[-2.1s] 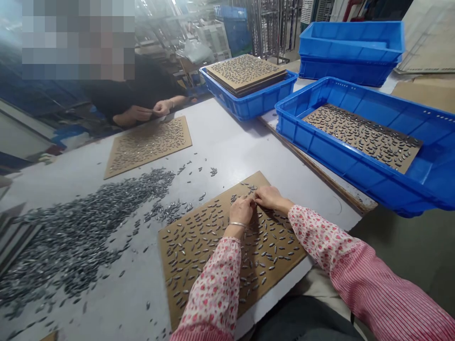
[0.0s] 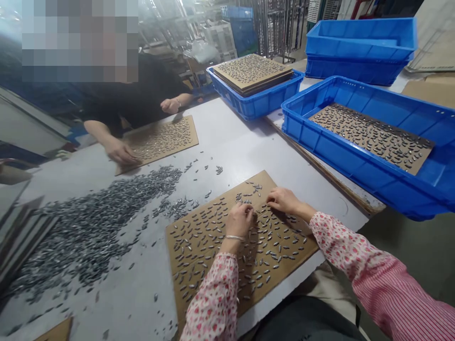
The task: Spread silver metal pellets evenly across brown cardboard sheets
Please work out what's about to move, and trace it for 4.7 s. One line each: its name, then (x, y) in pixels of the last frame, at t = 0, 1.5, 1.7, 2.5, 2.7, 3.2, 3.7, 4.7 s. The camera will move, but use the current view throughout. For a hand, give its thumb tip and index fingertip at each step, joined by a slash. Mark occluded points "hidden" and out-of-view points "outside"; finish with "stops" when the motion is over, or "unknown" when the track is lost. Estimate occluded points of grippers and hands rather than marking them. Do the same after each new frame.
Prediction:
left hand: (253, 211)/(254, 210) (258, 201)/(260, 203) (253, 200)/(255, 200) (252, 191)/(253, 193) (254, 193)/(254, 195) (266, 196)/(267, 199) (254, 190)/(255, 189) (264, 188)/(264, 192)
right hand: (268, 204)/(268, 204) (274, 197)/(273, 198) (274, 197)/(274, 200) (264, 186)/(262, 186) (261, 186)/(260, 186) (273, 188)/(274, 190) (258, 187)/(255, 186) (270, 184)/(267, 185)

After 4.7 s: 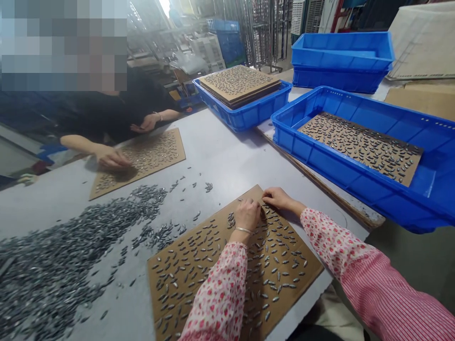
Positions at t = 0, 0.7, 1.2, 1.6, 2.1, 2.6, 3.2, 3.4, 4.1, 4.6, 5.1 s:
left hand: (259, 205)/(259, 209) (241, 213)/(242, 215) (239, 206)/(239, 202) (246, 201)/(247, 203) (246, 204)/(246, 204) (238, 212)/(239, 209) (237, 231)/(237, 230) (238, 230)/(239, 231) (238, 236)/(238, 237) (232, 233)/(233, 234) (231, 229)/(233, 230)
right hand: (265, 199)/(262, 200) (257, 202)/(255, 204) (247, 200)/(247, 198) (262, 196)/(262, 199) (263, 195)/(262, 196) (264, 198)/(264, 199) (248, 225)/(248, 223) (250, 226)/(251, 225) (246, 222)/(248, 222) (251, 224)/(251, 225) (240, 222)/(241, 222)

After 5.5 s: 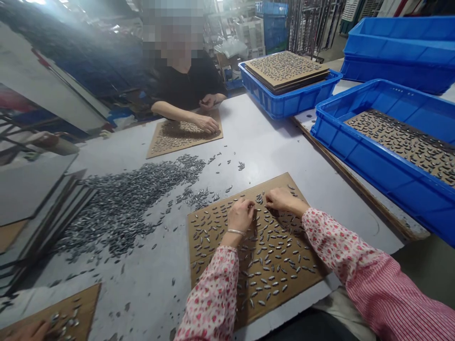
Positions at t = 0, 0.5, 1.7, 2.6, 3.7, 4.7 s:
left hand: (253, 206)/(255, 206) (254, 202)/(255, 204) (261, 205)/(260, 206) (248, 210)/(249, 211) (244, 212)/(244, 214) (229, 211)/(231, 211)
right hand: (268, 203)/(270, 204) (262, 201)/(263, 202) (265, 195)/(266, 197) (265, 199)/(265, 202) (254, 197)/(255, 200) (252, 198)/(252, 199)

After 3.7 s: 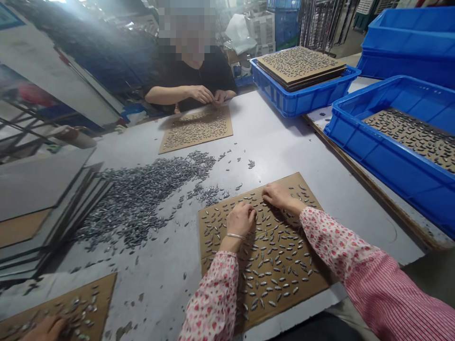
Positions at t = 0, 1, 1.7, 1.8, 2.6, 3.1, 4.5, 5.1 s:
left hand: (254, 210)/(253, 212) (239, 208)/(241, 208) (255, 200)/(255, 202) (252, 200)/(254, 201) (200, 227)/(201, 225) stops
right hand: (264, 196)/(265, 198) (262, 196)/(262, 198) (268, 193)/(268, 194) (266, 192)/(266, 193) (239, 187)/(238, 186) (266, 184)/(263, 186) (264, 187)/(264, 188) (264, 190)/(265, 191)

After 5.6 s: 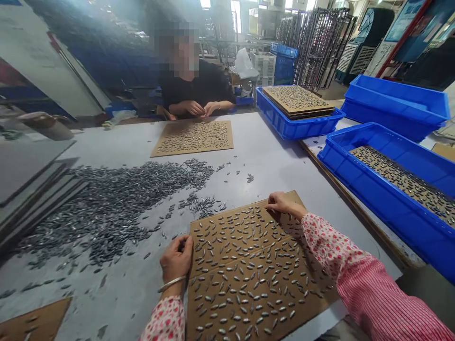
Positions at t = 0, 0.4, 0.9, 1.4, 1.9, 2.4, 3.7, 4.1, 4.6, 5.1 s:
small bunch of silver metal pellets: (250, 178) (250, 178) (250, 178) (250, 178) (250, 178) (250, 178) (244, 183) (272, 200) (280, 204) hidden
right hand: (267, 205)/(268, 205) (267, 207)/(266, 207) (268, 202)/(266, 204) (270, 208)/(268, 209) (262, 212)/(262, 213) (260, 212)/(260, 213) (246, 187)/(245, 184) (274, 202)/(272, 200) (283, 202)/(277, 200) (275, 210)/(275, 209)

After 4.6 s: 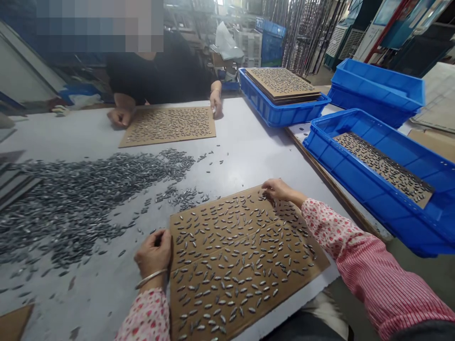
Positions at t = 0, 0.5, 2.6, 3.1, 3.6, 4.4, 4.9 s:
right hand: (268, 191)/(262, 188) (260, 198)/(260, 198) outside/(454, 184) outside (300, 189)/(298, 188) (271, 201)/(271, 202) (266, 199)/(265, 199)

